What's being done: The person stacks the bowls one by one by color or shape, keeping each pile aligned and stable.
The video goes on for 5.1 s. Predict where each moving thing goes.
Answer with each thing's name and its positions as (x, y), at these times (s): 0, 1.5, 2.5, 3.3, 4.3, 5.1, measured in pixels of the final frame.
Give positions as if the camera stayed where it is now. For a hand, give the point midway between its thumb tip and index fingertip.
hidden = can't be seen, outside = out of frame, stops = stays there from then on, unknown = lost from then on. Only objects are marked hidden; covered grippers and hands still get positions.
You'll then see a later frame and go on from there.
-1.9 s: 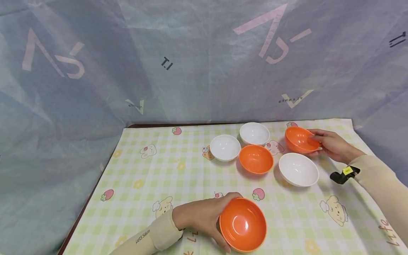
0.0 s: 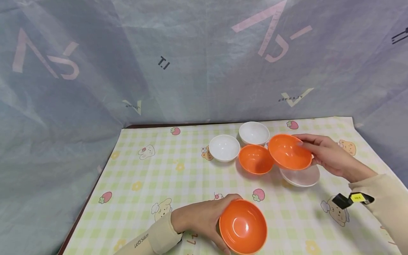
orange bowl: (290, 152) (253, 214) (250, 216) (246, 222) (243, 225) (244, 225)
right hand: (297, 142) (251, 191) (249, 193) (246, 199) (244, 202) (269, 163)

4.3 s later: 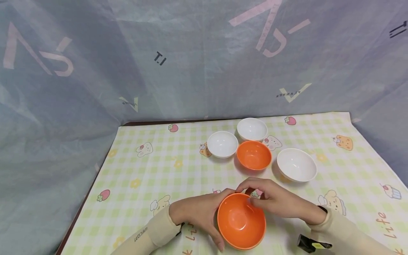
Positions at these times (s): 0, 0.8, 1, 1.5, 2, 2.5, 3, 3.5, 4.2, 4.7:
orange bowl: (254, 155) (254, 155) (254, 155) (254, 156) (254, 156) (253, 157) (249, 163) (248, 170) (252, 176) (253, 178)
right hand: (242, 198) (267, 159) (268, 156) (264, 152) (262, 153) (265, 155) (260, 160) (261, 165) (263, 171) (264, 173)

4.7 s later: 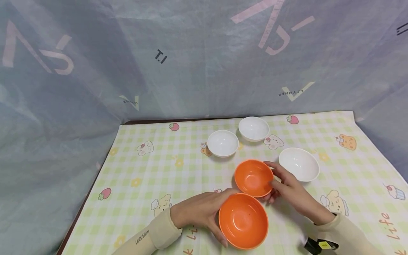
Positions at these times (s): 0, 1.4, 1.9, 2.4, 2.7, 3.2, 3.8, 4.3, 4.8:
orange bowl: (254, 178) (262, 176) (259, 189) (254, 201) (248, 212) (247, 216) (248, 219) (244, 220) (244, 221)
right hand: (266, 173) (279, 167) (274, 175) (268, 185) (261, 194) (259, 196) (257, 198) (256, 203) (255, 204)

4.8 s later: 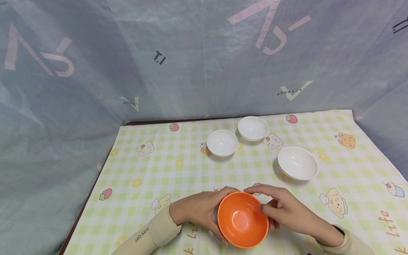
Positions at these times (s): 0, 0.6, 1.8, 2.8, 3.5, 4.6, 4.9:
right hand: (254, 202) (255, 204) (253, 204) (313, 136) (309, 145) (302, 150) (296, 151)

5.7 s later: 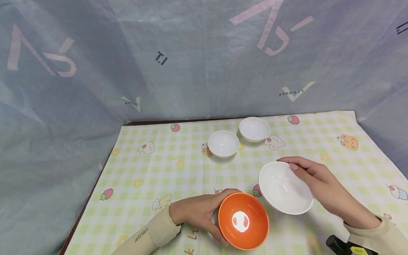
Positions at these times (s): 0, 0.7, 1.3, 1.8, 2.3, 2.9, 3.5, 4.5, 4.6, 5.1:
white bowl: (286, 188) (281, 205) (264, 212) (259, 215) (256, 212) (255, 212) (251, 214) (245, 218) stops
right hand: (285, 163) (277, 175) (260, 181) (254, 185) (253, 183) (251, 184) (248, 186) (243, 190) stops

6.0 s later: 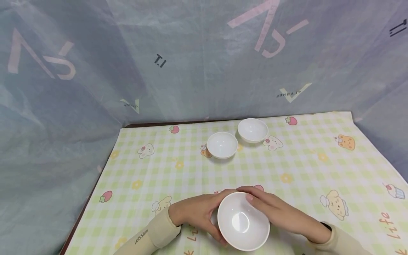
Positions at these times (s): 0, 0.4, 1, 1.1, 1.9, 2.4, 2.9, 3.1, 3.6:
white bowl: (222, 145) (222, 145) (222, 145) (222, 145) (223, 145) (221, 147) (216, 149) (214, 148) (213, 154)
left hand: (236, 220) (233, 219) (199, 135) (199, 131) (212, 133) (214, 136) (209, 136) stops

